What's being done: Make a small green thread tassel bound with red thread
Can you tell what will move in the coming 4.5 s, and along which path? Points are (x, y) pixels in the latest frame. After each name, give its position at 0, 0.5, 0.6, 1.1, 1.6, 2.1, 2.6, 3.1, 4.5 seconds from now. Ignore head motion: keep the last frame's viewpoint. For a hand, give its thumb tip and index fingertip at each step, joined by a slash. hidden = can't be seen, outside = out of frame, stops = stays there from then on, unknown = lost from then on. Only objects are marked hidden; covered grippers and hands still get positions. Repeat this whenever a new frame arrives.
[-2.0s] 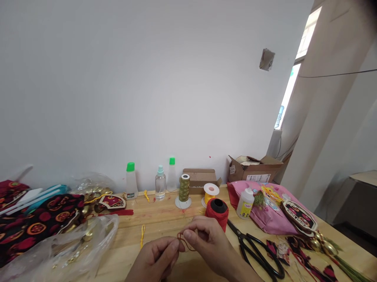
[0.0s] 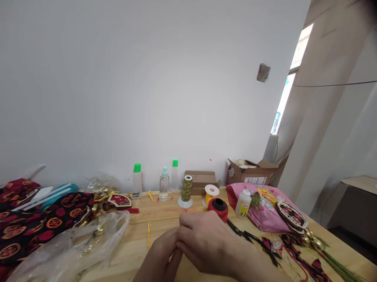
green thread tassel with red cord: (183, 230) (184, 233) (183, 233) (187, 234) (187, 237) (184, 235) (187, 235) (183, 231) (181, 229)
left hand: (185, 242)/(188, 253) (182, 232)/(184, 247) (182, 233)/(184, 249) (185, 238)/(190, 249) (185, 242)/(189, 252) (181, 237)/(183, 250) (187, 235)/(187, 250) (183, 231)/(183, 245) (181, 230)/(183, 245)
right hand: (183, 242)/(185, 243) (190, 243)/(192, 250) (191, 249)/(192, 254) (190, 225)/(190, 232) (189, 231)/(189, 237) (195, 245)/(189, 248) (184, 229)/(186, 238) (185, 227)/(182, 236) (184, 224)/(186, 236)

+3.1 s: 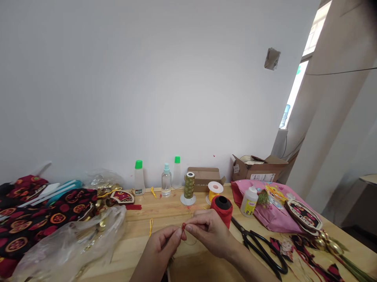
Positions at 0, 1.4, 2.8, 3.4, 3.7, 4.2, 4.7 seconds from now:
left hand: (183, 229)/(184, 244) (181, 229)/(183, 244) (180, 225)/(182, 241) (183, 229)/(184, 246) (182, 228)/(183, 244) (184, 231)/(191, 235) (178, 227)/(181, 242)
right hand: (186, 226)/(182, 235) (184, 223)/(186, 235) (183, 229)/(180, 238) (188, 234)/(188, 249) (188, 232)/(185, 245) (185, 227)/(185, 244) (188, 240)/(185, 243)

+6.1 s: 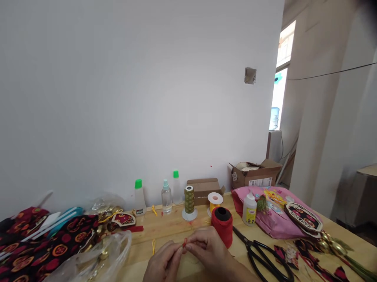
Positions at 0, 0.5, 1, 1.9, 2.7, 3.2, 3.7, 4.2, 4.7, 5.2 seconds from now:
green thread tassel with red cord: (184, 244) (189, 251) (183, 247) (184, 250) (186, 250) (181, 240) (187, 254) (177, 243) (184, 256) (182, 247)
left hand: (182, 250)/(187, 256) (189, 258)/(191, 267) unknown
right hand: (185, 244)/(183, 252) (188, 246)/(187, 253) (186, 246)/(183, 253) (188, 247)/(183, 254) (189, 249)/(186, 254) (189, 245)/(185, 247) (189, 244)/(184, 251) (189, 252)/(181, 252) (185, 253)/(181, 262) (187, 256)/(187, 267)

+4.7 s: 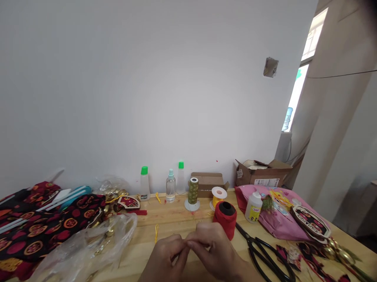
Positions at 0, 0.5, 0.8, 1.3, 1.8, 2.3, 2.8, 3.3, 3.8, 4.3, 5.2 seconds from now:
green thread tassel with red cord: (187, 243) (185, 235) (194, 241) (187, 242) (186, 235) (186, 233) (192, 239) (187, 241) (189, 237) (186, 234) (190, 238)
left hand: (192, 247)/(192, 265) (184, 237)/(186, 248) (191, 246)/(196, 253) (186, 243)/(188, 254) (184, 239)/(186, 249) (184, 237)/(187, 243) (190, 245)/(195, 248) (188, 241)/(188, 257) (189, 241)/(190, 253) (184, 237)/(186, 246) (189, 240)/(192, 245)
right hand: (190, 240)/(185, 248) (191, 243)/(189, 254) (192, 233)/(192, 240) (192, 239)/(190, 246) (192, 243)/(191, 253) (190, 240)/(191, 251) (192, 231)/(190, 239) (188, 240)/(187, 247) (191, 232)/(190, 241) (186, 234)/(187, 244) (192, 229)/(190, 237)

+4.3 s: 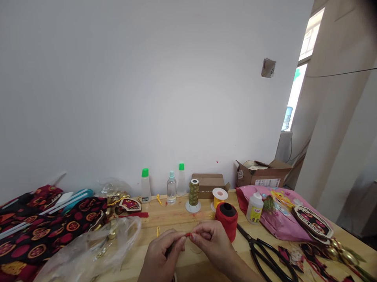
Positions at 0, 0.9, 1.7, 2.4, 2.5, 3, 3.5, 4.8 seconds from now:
left hand: (185, 239)/(187, 248) (190, 242)/(193, 247) (191, 240)/(193, 247) (185, 230)/(186, 244) (187, 231)/(186, 245) (191, 242)/(194, 249) (193, 244)/(194, 252) (186, 235)/(187, 246)
right hand: (187, 236)/(188, 245) (193, 230)/(191, 238) (190, 233)/(188, 238) (193, 237)/(189, 240) (193, 239)/(189, 244) (191, 235)/(191, 242) (191, 234)/(192, 240) (191, 237)/(189, 245)

